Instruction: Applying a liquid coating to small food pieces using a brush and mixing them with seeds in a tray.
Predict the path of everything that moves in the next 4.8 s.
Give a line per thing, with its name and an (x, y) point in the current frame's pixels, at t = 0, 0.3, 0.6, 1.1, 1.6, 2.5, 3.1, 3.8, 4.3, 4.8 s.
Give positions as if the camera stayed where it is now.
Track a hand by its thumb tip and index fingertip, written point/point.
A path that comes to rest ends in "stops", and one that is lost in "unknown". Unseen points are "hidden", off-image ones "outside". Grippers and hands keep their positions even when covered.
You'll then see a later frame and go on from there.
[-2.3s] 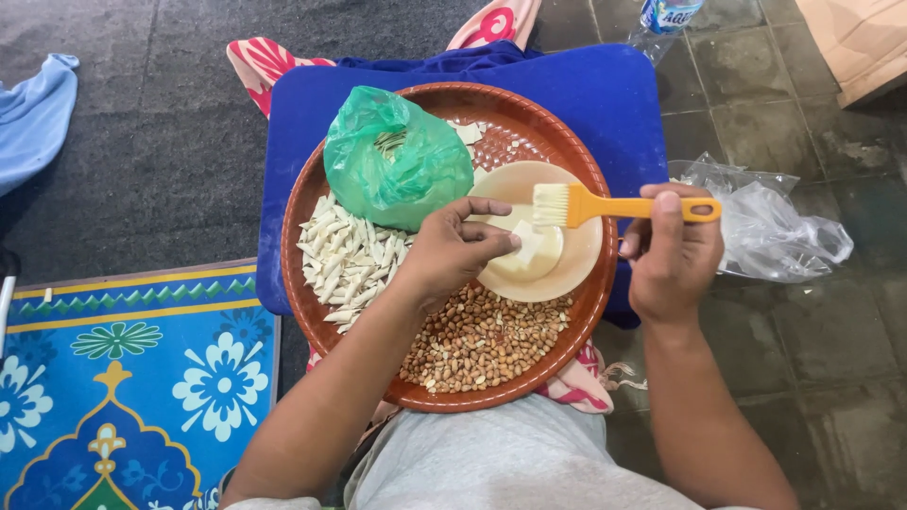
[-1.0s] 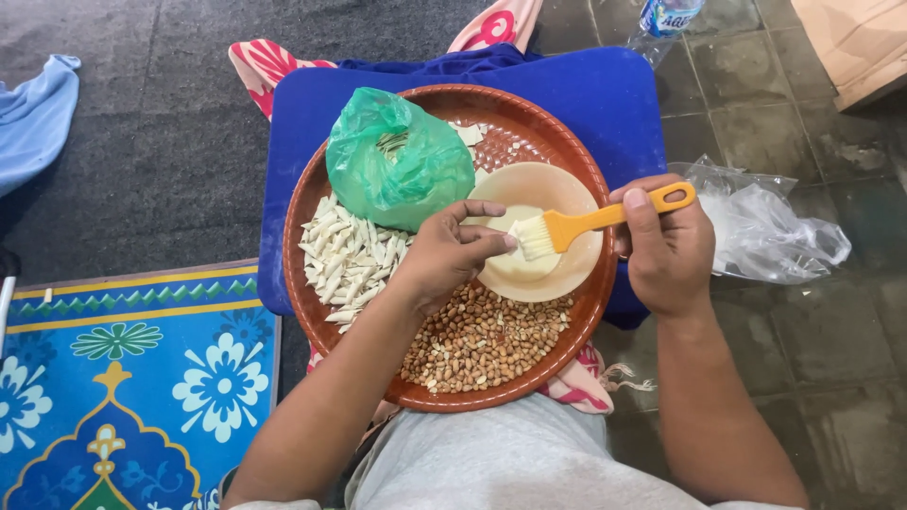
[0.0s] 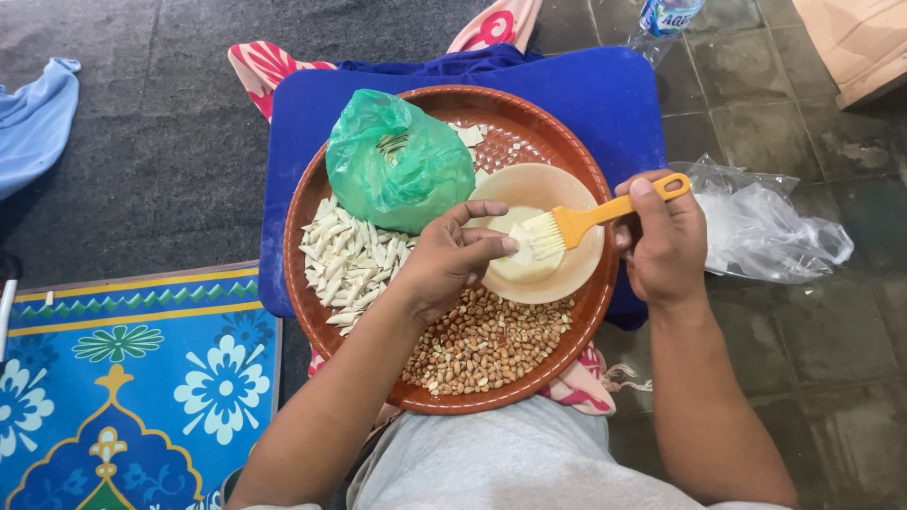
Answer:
orange pastry brush: (599, 214) (624, 198) (616, 216) (572, 208) (564, 206) stops
small white dough square: (520, 245) (523, 238) (516, 238) (500, 256) (500, 269) (491, 263) (499, 272) (495, 277) stops
left hand: (509, 246)/(499, 212) (506, 244)/(496, 211) (497, 243)/(494, 208) (484, 267)/(470, 247) (489, 289)/(472, 278) (488, 291)/(468, 276) (504, 304)/(477, 286) (493, 299)/(466, 280) (490, 298)/(465, 267) (483, 291)/(462, 269)
right hand: (642, 183)/(620, 192) (684, 169)/(659, 176) (678, 178)/(643, 195) (584, 194)/(590, 182) (498, 302)/(500, 281) (500, 277)/(497, 270) (505, 285)/(511, 280) (505, 291)/(496, 285) (504, 290)/(500, 281) (503, 295)/(500, 290)

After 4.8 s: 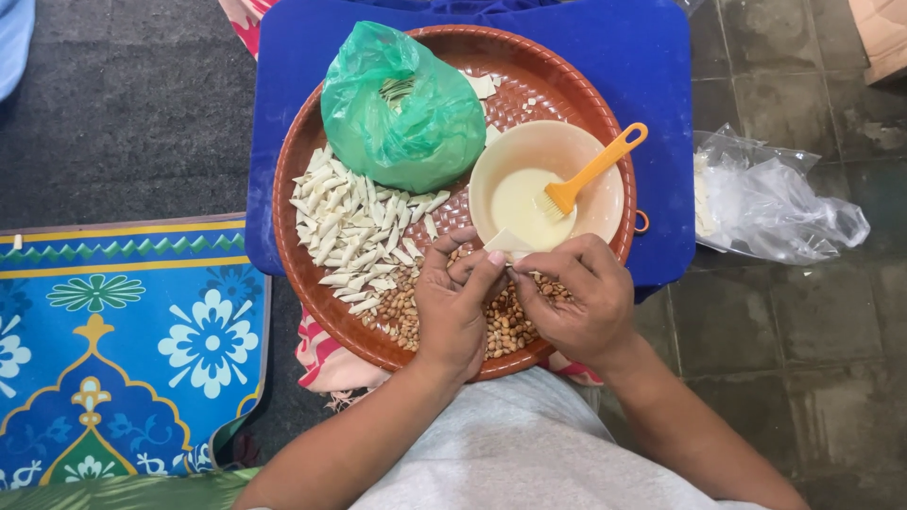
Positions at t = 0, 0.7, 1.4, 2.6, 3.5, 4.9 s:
small white dough square: (507, 244) (509, 245) (517, 245) (530, 252) (538, 254) (538, 264)
left hand: (496, 260)/(471, 234) (500, 260)/(473, 234) (502, 260)/(479, 228) (518, 273)/(488, 238) (525, 282)/(488, 236) (534, 282)/(487, 235)
right hand: (520, 266)/(518, 261) (520, 264)/(518, 256) (532, 271)/(531, 261) (536, 275)/(540, 267) (540, 268)/(554, 255) (541, 273)/(550, 264)

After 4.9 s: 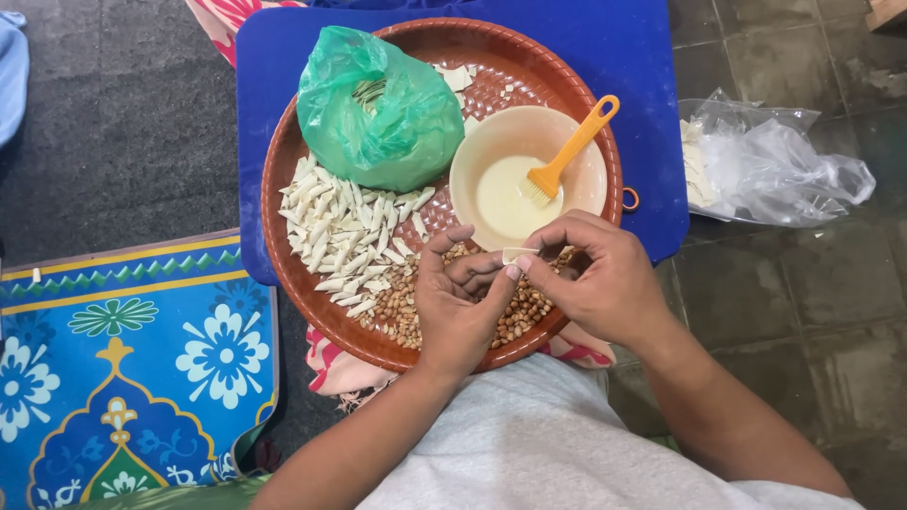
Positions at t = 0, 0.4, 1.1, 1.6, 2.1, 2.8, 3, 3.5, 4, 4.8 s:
small white dough square: (519, 255) (516, 258) (518, 261) (510, 261) (499, 248) (507, 259) (510, 260) (514, 260) (513, 261) hidden
left hand: (517, 273)/(468, 230) (516, 270)/(465, 229) (525, 277)/(463, 234) (526, 273)/(459, 227) (509, 260)/(457, 218) (510, 272)/(453, 216) (514, 272)/(455, 214) (511, 268)/(458, 216) (508, 268)/(460, 223) (276, 211)/(222, 179)
right hand: (520, 264)/(529, 254) (522, 268)/(524, 255) (542, 280)/(524, 261) (545, 279)/(516, 259) (540, 272)/(510, 249) (523, 273)/(523, 250) (525, 268)/(525, 250) (544, 255)/(526, 249) (542, 258)/(524, 251) (578, 261)/(586, 219)

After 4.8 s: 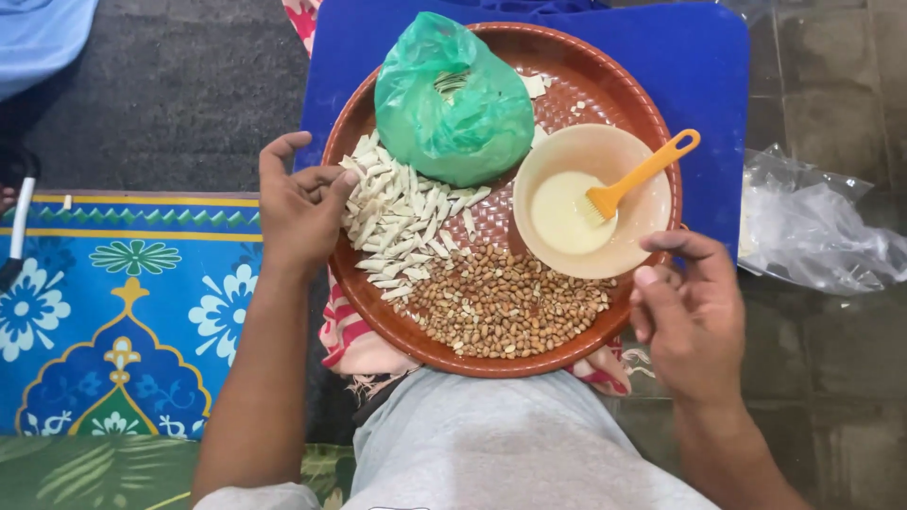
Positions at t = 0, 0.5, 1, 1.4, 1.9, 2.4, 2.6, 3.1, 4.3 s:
left hand: (349, 181)/(304, 140) (397, 198)/(372, 140) (410, 209)/(400, 150) (413, 211)/(400, 147) (411, 187)/(406, 137) (434, 90)/(449, 59) (435, 84)/(429, 96) (464, 116)/(479, 103) (455, 62)/(455, 48)
right hand: (645, 280)/(659, 241) (656, 277)/(676, 243) (666, 266)/(690, 236) (671, 262)/(694, 234) (679, 264)/(700, 242) (589, 313)/(602, 292) (572, 317)/(586, 297) (563, 315)/(573, 300) (560, 320)/(569, 305)

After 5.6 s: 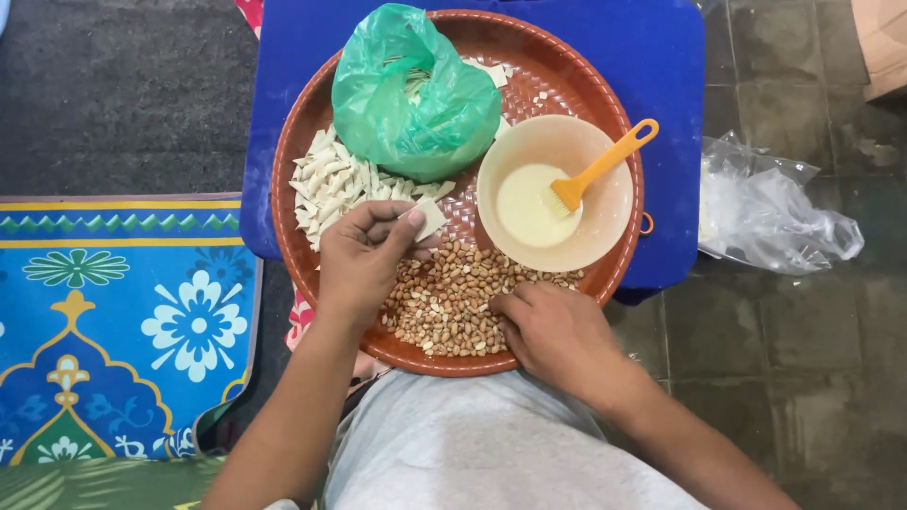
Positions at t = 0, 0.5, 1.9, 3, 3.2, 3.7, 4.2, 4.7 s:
orange pastry brush: (599, 167) (599, 167) (599, 167) (599, 167) (599, 167) (599, 168) (627, 189) (666, 185)
small white dough square: (427, 218) (434, 233) (502, 266) (504, 265) (502, 257) (507, 205) (509, 201) (514, 197)
left hand: (417, 216)/(412, 210) (419, 240)/(423, 231) (495, 284)/(493, 261) (513, 283)/(498, 257) (501, 269)/(489, 246) (505, 211)/(477, 177) (504, 205)/(477, 172) (509, 203)/(482, 171)
right hand: (504, 327)/(503, 312) (494, 305)/(489, 297) (511, 278)/(514, 260) (515, 279)/(514, 265) (574, 238)/(571, 224) (617, 148)/(632, 142) (649, 186)/(650, 173) (706, 183)/(698, 173)

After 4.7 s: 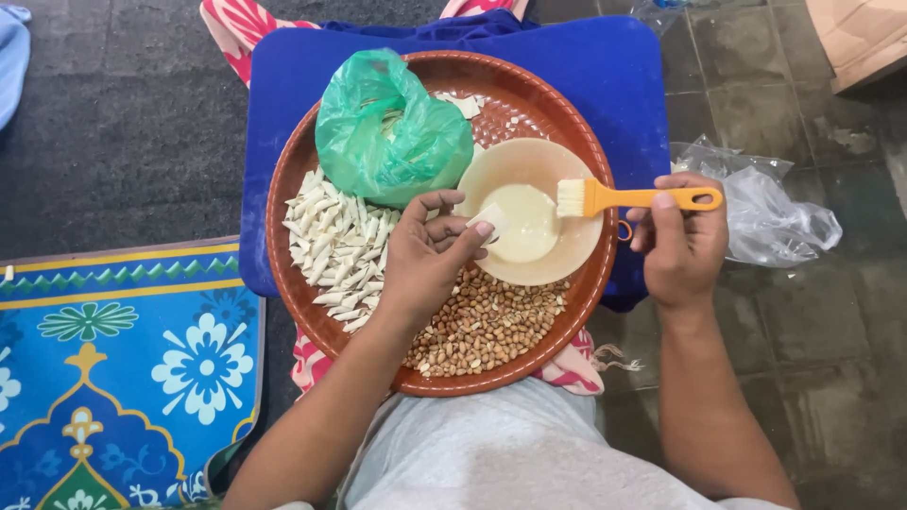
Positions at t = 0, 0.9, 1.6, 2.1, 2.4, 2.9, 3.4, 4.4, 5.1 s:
orange pastry brush: (631, 198) (637, 208) (652, 204) (635, 203) (636, 199) (625, 198) (623, 201) (621, 200) (625, 211)
small white dough square: (490, 221) (492, 213) (494, 212) (494, 210) (493, 210) (496, 215) (498, 215) (512, 222) (515, 220)
left hand: (484, 227)/(459, 198) (486, 215)/(462, 195) (481, 220)/(465, 194) (488, 214)/(464, 195) (489, 213)/(464, 195) (489, 216)/(465, 198) (492, 218)/(468, 199) (509, 225)/(484, 197) (507, 223)/(481, 192)
right hand: (668, 193)/(660, 184) (687, 202)/(671, 194) (706, 200)/(692, 189) (686, 197)/(670, 190) (692, 191)/(673, 185) (676, 191)/(659, 183) (672, 193)/(657, 186) (676, 210)/(662, 194) (677, 219)/(665, 204)

